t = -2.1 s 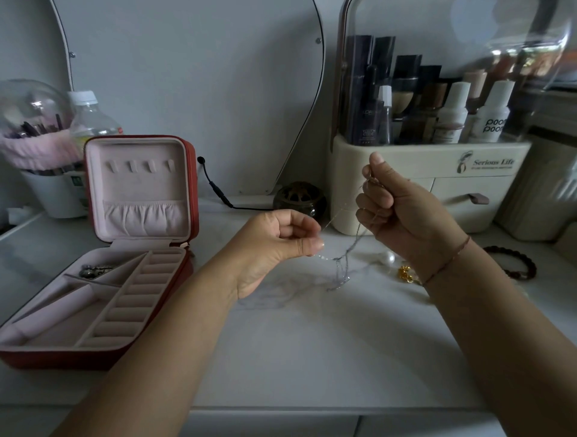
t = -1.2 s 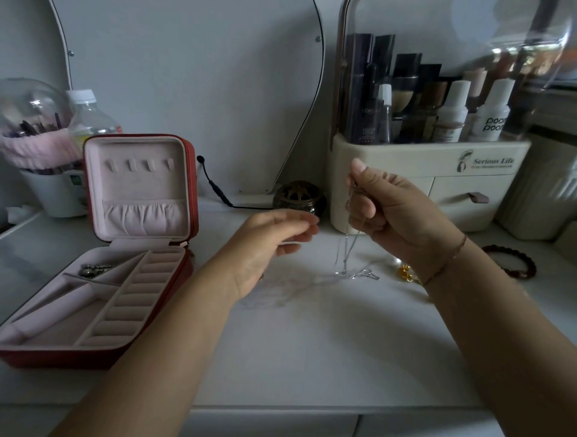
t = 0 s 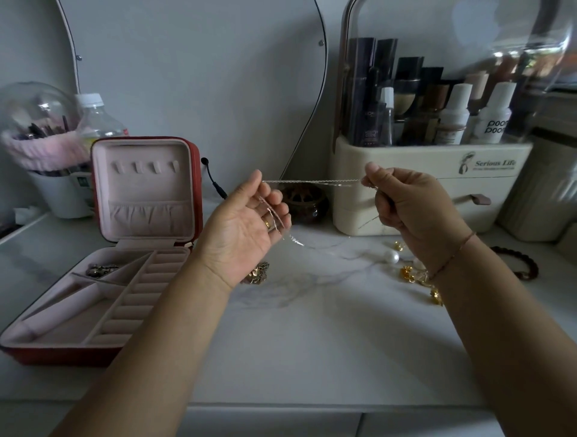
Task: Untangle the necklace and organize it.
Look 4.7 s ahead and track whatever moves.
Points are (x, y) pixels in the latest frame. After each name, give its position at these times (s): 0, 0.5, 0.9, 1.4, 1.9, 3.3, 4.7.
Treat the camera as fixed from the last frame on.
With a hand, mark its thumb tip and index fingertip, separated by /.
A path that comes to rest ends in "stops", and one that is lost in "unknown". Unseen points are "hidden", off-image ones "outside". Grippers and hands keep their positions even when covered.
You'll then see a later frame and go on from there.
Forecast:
silver necklace with oval pendant: (316, 183) (330, 236) (320, 246) (328, 251) (320, 252) (322, 229) (323, 245)
silver necklace with fan-shaped pendant: (296, 241) (297, 229) (311, 262) (318, 273) (314, 273) (303, 265) (307, 263)
left hand: (260, 172)/(264, 192) (292, 205)/(289, 230) (296, 216)/(286, 247) (331, 221)/(336, 217) (327, 218)/(336, 221) (299, 197)/(300, 202) (300, 219)/(299, 235)
right hand: (368, 164)/(364, 184) (367, 164)/(364, 184) (343, 179)/(345, 197) (323, 197)/(328, 215) (317, 195)/(320, 211) (332, 181)/(344, 208) (346, 176)/(348, 203)

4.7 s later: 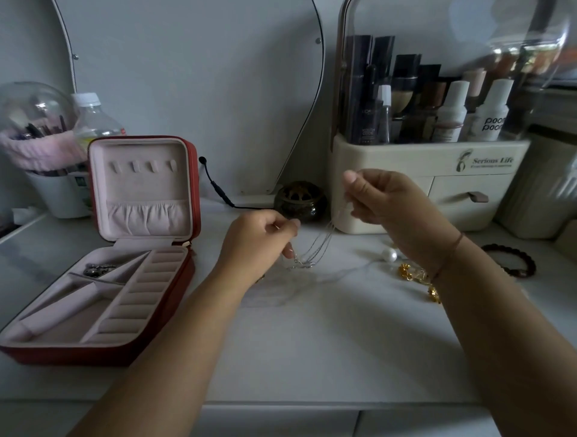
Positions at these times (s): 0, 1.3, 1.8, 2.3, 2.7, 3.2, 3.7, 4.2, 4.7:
silver necklace with oval pendant: (320, 243) (312, 215) (315, 216) (313, 238) (327, 243) (315, 252) (314, 236) (308, 194) (313, 188)
silver necklace with fan-shaped pendant: (305, 261) (297, 265) (295, 267) (299, 267) (304, 266) (301, 267) (300, 264) (300, 213) (303, 210)
left hand: (298, 217)/(297, 233) (308, 209)/(305, 232) (311, 213)/(316, 218) (315, 220)/(321, 221) (323, 220)/(326, 222) (326, 225)/(329, 227) (296, 203)/(304, 211) (249, 185)/(249, 204) (229, 194)/(229, 211)
right hand: (342, 174)/(345, 201) (326, 208)/(320, 205) (325, 204)/(321, 200) (326, 198)/(320, 194) (317, 203)/(316, 201) (316, 207)/(314, 206) (328, 202)/(325, 200) (371, 161)/(371, 158) (405, 141)/(406, 138)

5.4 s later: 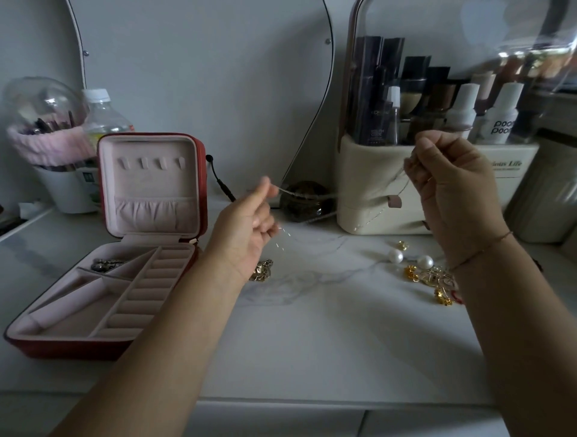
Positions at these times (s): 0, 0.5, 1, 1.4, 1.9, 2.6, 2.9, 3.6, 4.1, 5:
silver necklace with oval pendant: (329, 198) (344, 246) (343, 250) (336, 216) (391, 217) (383, 253) (379, 276) (394, 306) (404, 307) (446, 319)
silver necklace with fan-shaped pendant: (307, 243) (325, 269) (322, 270) (278, 227) (271, 263) (303, 289) stops
left hand: (267, 179)/(277, 193) (333, 212)/(332, 210) (323, 221)/(328, 214) (272, 147)/(279, 146) (291, 217)/(293, 218) (355, 241)/(360, 240) (336, 242)/(345, 230) (347, 252)/(346, 231) (343, 243)/(329, 216) (330, 232)/(326, 232)
right hand: (417, 144)/(421, 141) (337, 201)/(344, 195) (327, 204)/(333, 201) (364, 139)/(364, 137) (378, 119)/(377, 110) (378, 190)/(370, 180) (391, 305)/(375, 294) (413, 380)/(395, 344) (406, 400)/(401, 352) (414, 404)/(411, 345)

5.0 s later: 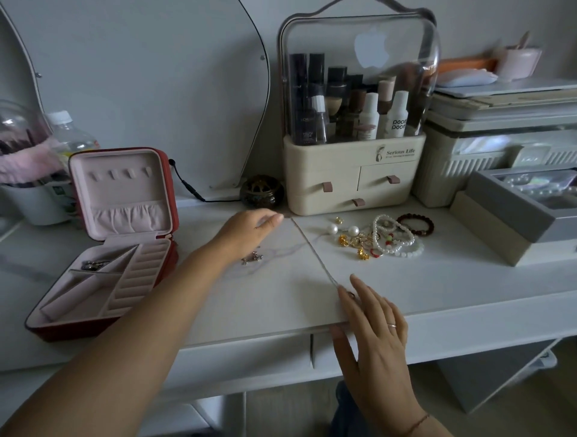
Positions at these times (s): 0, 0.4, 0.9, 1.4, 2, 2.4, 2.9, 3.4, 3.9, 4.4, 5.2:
silver necklace with fan-shaped pendant: (257, 258) (257, 258) (257, 255) (280, 259) (284, 260) (295, 260) (297, 262) (306, 262) (296, 261) stops
gold necklace with charms: (247, 259) (247, 259) (247, 259) (247, 259) (247, 259) (247, 259) (247, 259) (247, 259) (247, 259) (226, 248) (229, 212)
left hand: (280, 217)/(279, 216) (233, 242)/(242, 230) (247, 255)/(253, 244) (260, 234)/(264, 226) (257, 232)/(266, 219) (274, 226)/(276, 211) (276, 224)/(280, 213) (285, 223)/(286, 210) (243, 232)/(238, 227) (238, 235)/(240, 237) (242, 174)/(244, 173)
right hand: (337, 324)/(337, 288) (272, 274)/(263, 254) (290, 282)/(280, 244) (297, 333)/(297, 303) (305, 347)/(301, 300) (310, 351)/(311, 301) (308, 354)/(307, 302) (315, 358)/(311, 307) (313, 267)/(307, 240) (261, 227)/(250, 228) (235, 206)/(242, 208)

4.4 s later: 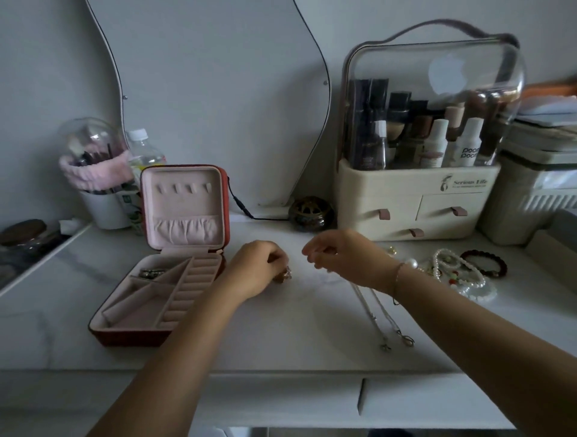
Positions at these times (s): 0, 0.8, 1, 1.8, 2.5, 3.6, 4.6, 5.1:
gold necklace with charms: (284, 273) (298, 241) (306, 244) (295, 239) (299, 248) (322, 217) (325, 219) (313, 234)
left hand: (287, 257)/(288, 259) (301, 196)/(301, 195) (304, 204)/(303, 201) (298, 217)/(305, 224) (303, 206)/(300, 232) (309, 230)/(315, 228) (317, 221)/(326, 220) (294, 200)/(312, 207)
right hand: (314, 251)/(302, 252) (289, 227)/(294, 229) (298, 223)/(296, 233) (310, 227)/(303, 238) (301, 235)/(292, 240) (336, 190)/(318, 182) (335, 204)/(306, 195) (331, 212)/(305, 207)

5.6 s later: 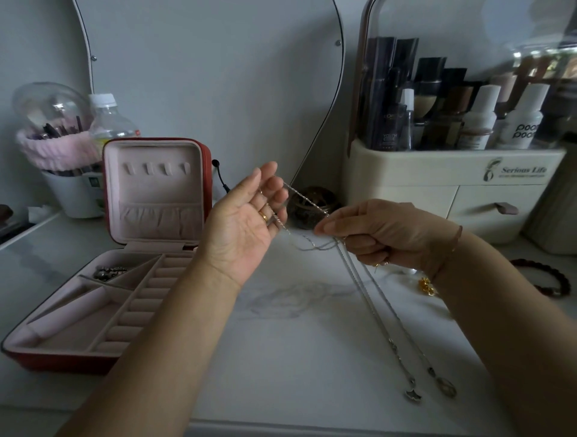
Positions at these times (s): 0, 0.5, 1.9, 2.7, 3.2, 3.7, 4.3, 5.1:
gold necklace with charms: (305, 216) (301, 208) (317, 244) (314, 235) (314, 233) (315, 238) (320, 236) (316, 239)
left hand: (261, 174)/(281, 167) (248, 181)/(261, 176) (319, 203)/(329, 226) (299, 199)/(309, 206) (297, 194)/(301, 195) (317, 216)/(324, 202) (317, 209)/(321, 216) (317, 211)/(318, 211)
right hand: (325, 233)/(317, 240) (329, 203)/(331, 226) (318, 208)/(318, 197) (319, 205)/(318, 212) (320, 207)/(320, 212) (326, 194)/(321, 200) (324, 194)/(329, 204) (325, 199)/(324, 205)

